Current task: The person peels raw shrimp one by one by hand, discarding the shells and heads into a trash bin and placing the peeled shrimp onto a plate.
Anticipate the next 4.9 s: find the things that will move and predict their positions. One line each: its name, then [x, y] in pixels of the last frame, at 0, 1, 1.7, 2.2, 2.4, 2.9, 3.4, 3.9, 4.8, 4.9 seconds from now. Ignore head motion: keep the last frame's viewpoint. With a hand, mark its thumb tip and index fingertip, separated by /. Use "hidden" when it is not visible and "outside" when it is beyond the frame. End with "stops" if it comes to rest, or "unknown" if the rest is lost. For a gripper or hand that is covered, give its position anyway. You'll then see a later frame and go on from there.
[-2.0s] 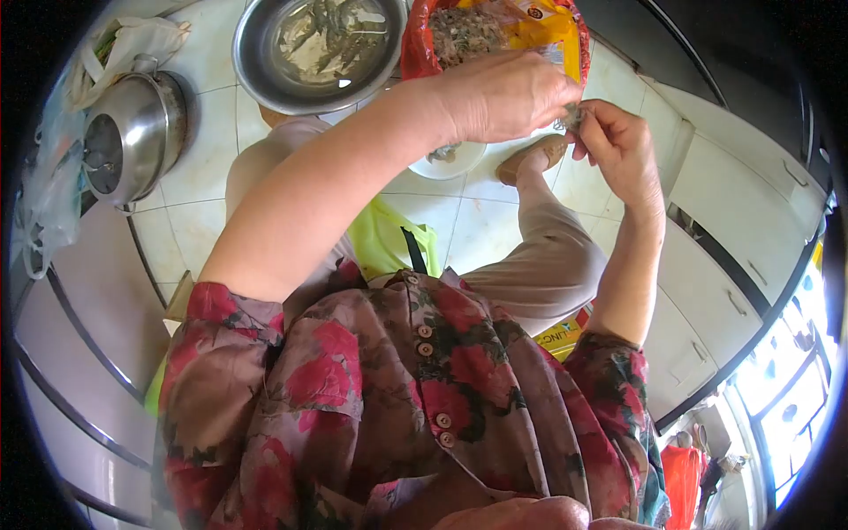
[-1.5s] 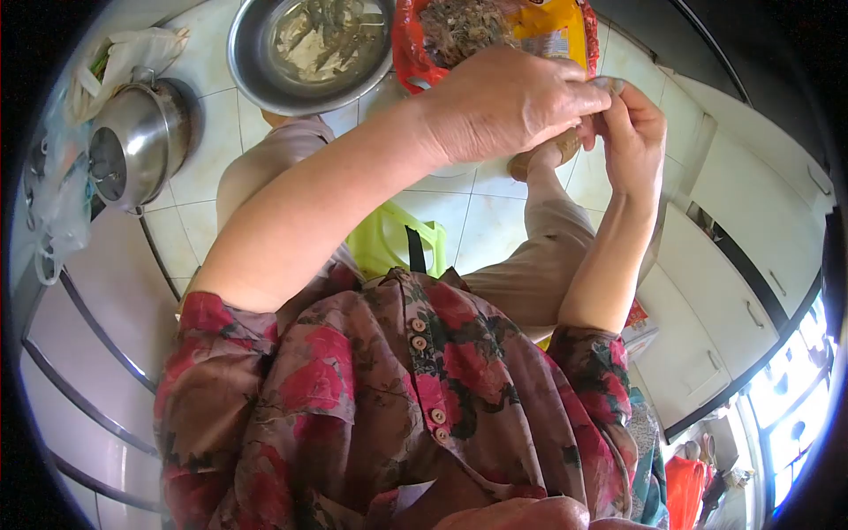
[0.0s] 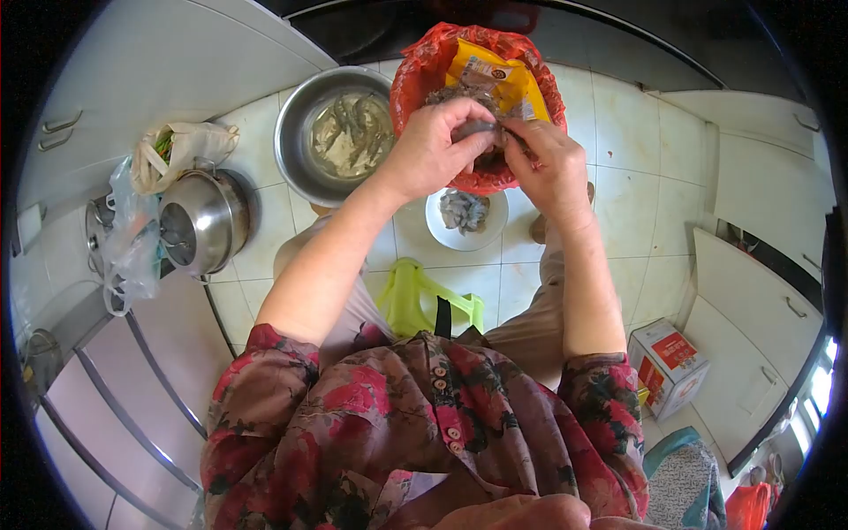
raw grey shrimp: [477, 129] [477, 144] [470, 135] [464, 151] [460, 145] [446, 119] [464, 128] [458, 140] [445, 129] [444, 126]
left hand: [489, 135]/[491, 122] [494, 153]/[498, 146] [476, 142]/[484, 127] [469, 161]/[480, 149] [465, 156]/[477, 141] [444, 129]/[455, 107] [459, 139]/[467, 118] [461, 153]/[473, 131] [444, 141]/[453, 117] [443, 139]/[451, 115]
right hand: [512, 140]/[510, 123] [502, 159]/[500, 146] [494, 144]/[484, 137] [481, 157]/[478, 146] [481, 148]/[478, 137] [527, 125]/[524, 103] [512, 133]/[511, 107] [490, 152]/[490, 141] [492, 137]/[492, 127] [488, 135]/[487, 126]

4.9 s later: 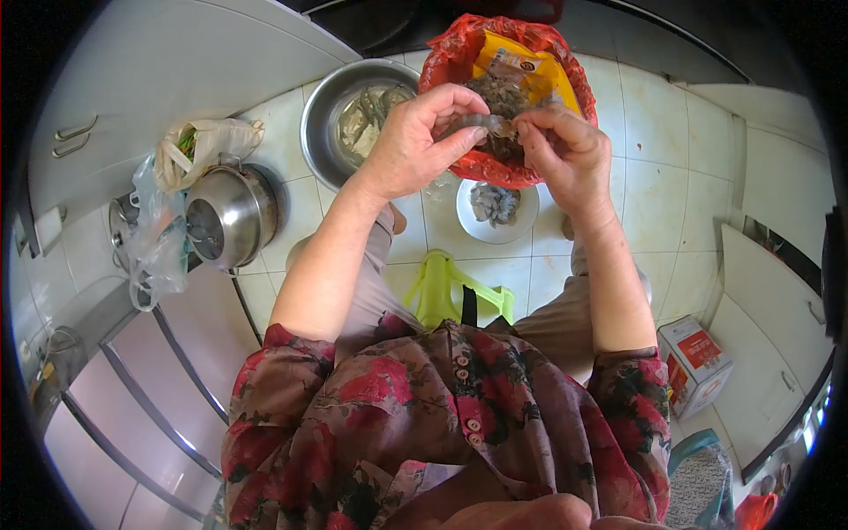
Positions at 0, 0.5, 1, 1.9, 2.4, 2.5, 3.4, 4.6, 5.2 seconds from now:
raw grey shrimp: [477, 122] [474, 123] [492, 122] [485, 86] [480, 87] [479, 87] [502, 101] [495, 93] [503, 108]
left hand: [476, 135]/[484, 110] [472, 134]/[480, 110] [482, 132]/[490, 108] [476, 88]/[477, 77] unknown
right hand: [521, 131]/[520, 122] [522, 127]/[517, 122] [555, 128]/[547, 124] [545, 115]/[553, 106] [538, 111]/[534, 101] [539, 114]/[534, 104] [526, 111]/[525, 97] [521, 108]/[503, 113] [529, 104]/[507, 111]

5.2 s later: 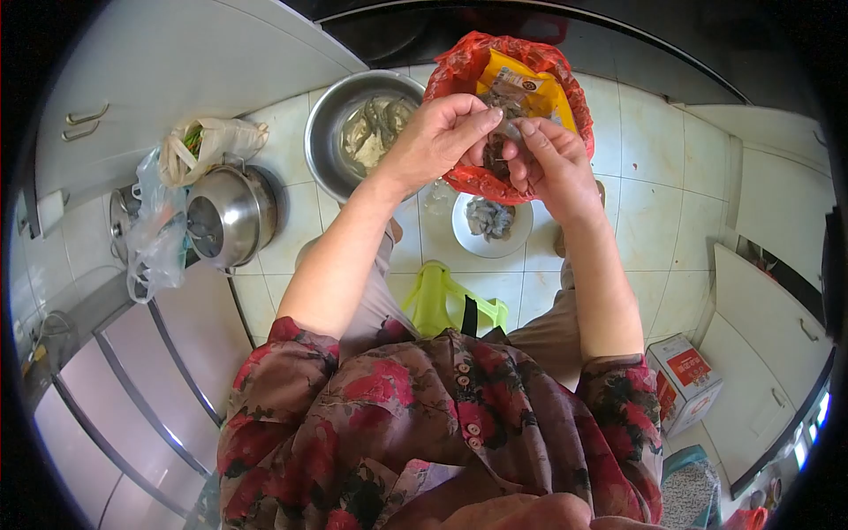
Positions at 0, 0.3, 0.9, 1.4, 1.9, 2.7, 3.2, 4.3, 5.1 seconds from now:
raw grey shrimp: [504, 127] [491, 134] [500, 157] [502, 158] [498, 147] [536, 169] [535, 151] [507, 130] [510, 141]
left hand: [495, 117]/[497, 136] [488, 115]/[484, 139] [500, 155]/[498, 171] [502, 154]/[502, 172] [499, 141]/[499, 156] [532, 146]/[536, 151] [525, 139]/[534, 136] [505, 129]/[513, 123] [502, 147]/[503, 142]
right hand: [528, 125]/[507, 130] [505, 144]/[502, 134] [498, 171]/[507, 168] [507, 171]/[509, 170] [506, 167]/[510, 166] [544, 157]/[537, 172] [544, 139]/[535, 149] [518, 145]/[520, 129] [519, 150]/[507, 143]

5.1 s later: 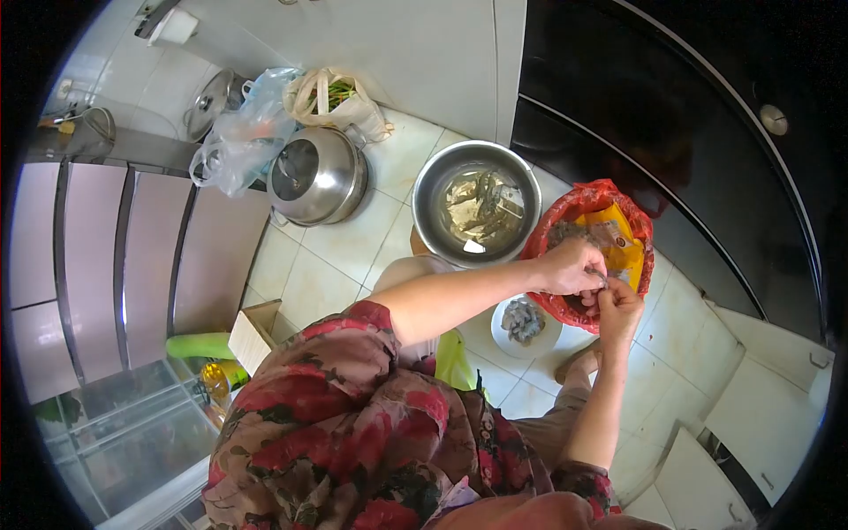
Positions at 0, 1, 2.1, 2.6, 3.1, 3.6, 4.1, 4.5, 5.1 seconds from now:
left hand: [600, 282]/[600, 279] [600, 294]/[609, 287] [607, 255]/[607, 264] [606, 272]/[604, 278] [602, 283]/[603, 287] [605, 284]/[603, 291] [606, 283]/[609, 279] [610, 272]/[616, 270] [611, 271]/[617, 271]
right hand: [602, 289]/[597, 279] [612, 301]/[608, 298] [620, 285]/[627, 275] [601, 287]/[603, 283] [603, 295]/[607, 294] [608, 299]/[608, 298] [611, 290]/[609, 289] [633, 291]/[626, 290] [614, 286]/[611, 277]

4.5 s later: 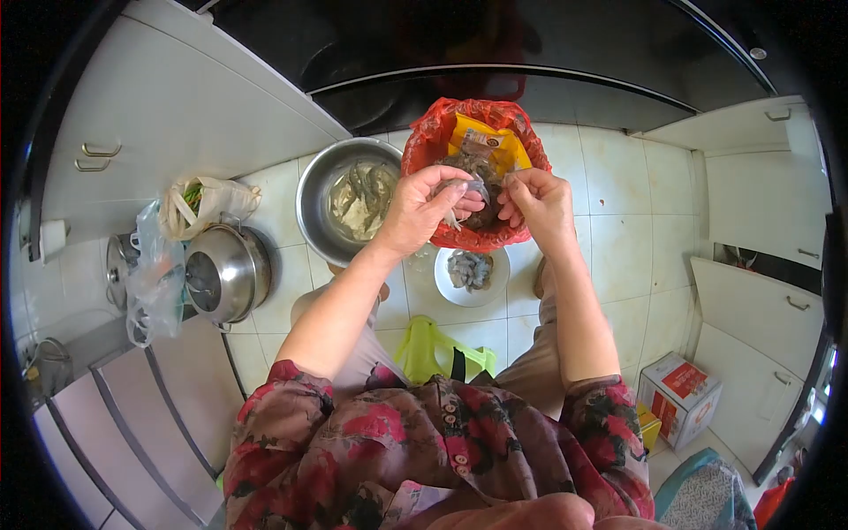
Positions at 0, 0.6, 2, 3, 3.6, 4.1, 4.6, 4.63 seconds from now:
raw grey shrimp: [465, 189] [471, 187] hidden [450, 219] [471, 186] [476, 188] [463, 209] [461, 211]
left hand: [461, 185]/[471, 178] [464, 183]/[475, 177] [466, 217]/[462, 214] [449, 163]/[473, 183] [462, 190]/[476, 182] [466, 198]/[480, 179] [451, 216]/[467, 216] [449, 218]/[465, 217]
right hand: [512, 183]/[505, 186] [481, 193]/[477, 186] [482, 212]/[486, 215] [463, 212]/[461, 207] [502, 169]/[492, 178] [482, 189]/[475, 194] [486, 213]/[482, 212] [489, 217]/[486, 215]

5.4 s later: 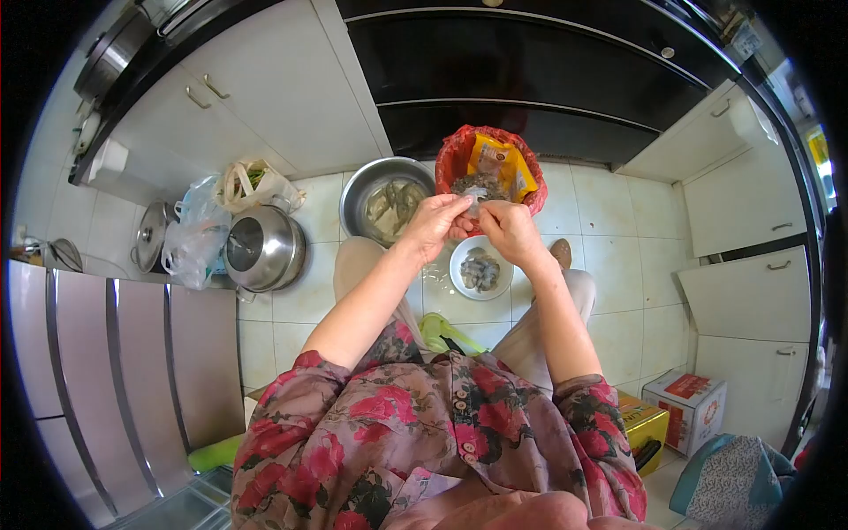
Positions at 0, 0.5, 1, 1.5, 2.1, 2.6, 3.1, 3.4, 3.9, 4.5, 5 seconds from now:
raw grey shrimp: [474, 197] [473, 201] [476, 191] [486, 174] [491, 170] [484, 159] [477, 163] stops
left hand: [470, 198]/[472, 206] [468, 204]/[474, 213] [469, 196]/[477, 209] [480, 180]/[488, 193] [484, 172]/[491, 185] [479, 166]/[481, 170] [473, 170]/[474, 166] [471, 162]/[474, 155] [468, 166]/[469, 151] [469, 174]/[470, 167] [470, 172]/[470, 165]
right hand: [481, 213]/[483, 214] [476, 215]/[476, 220] [477, 205]/[479, 210] [485, 185]/[487, 193] [491, 179]/[492, 187] [485, 168]/[486, 176] [481, 171]/[480, 176] [492, 160]/[488, 166] [495, 166]/[496, 158] [482, 172]/[481, 167] [482, 178]/[479, 176]

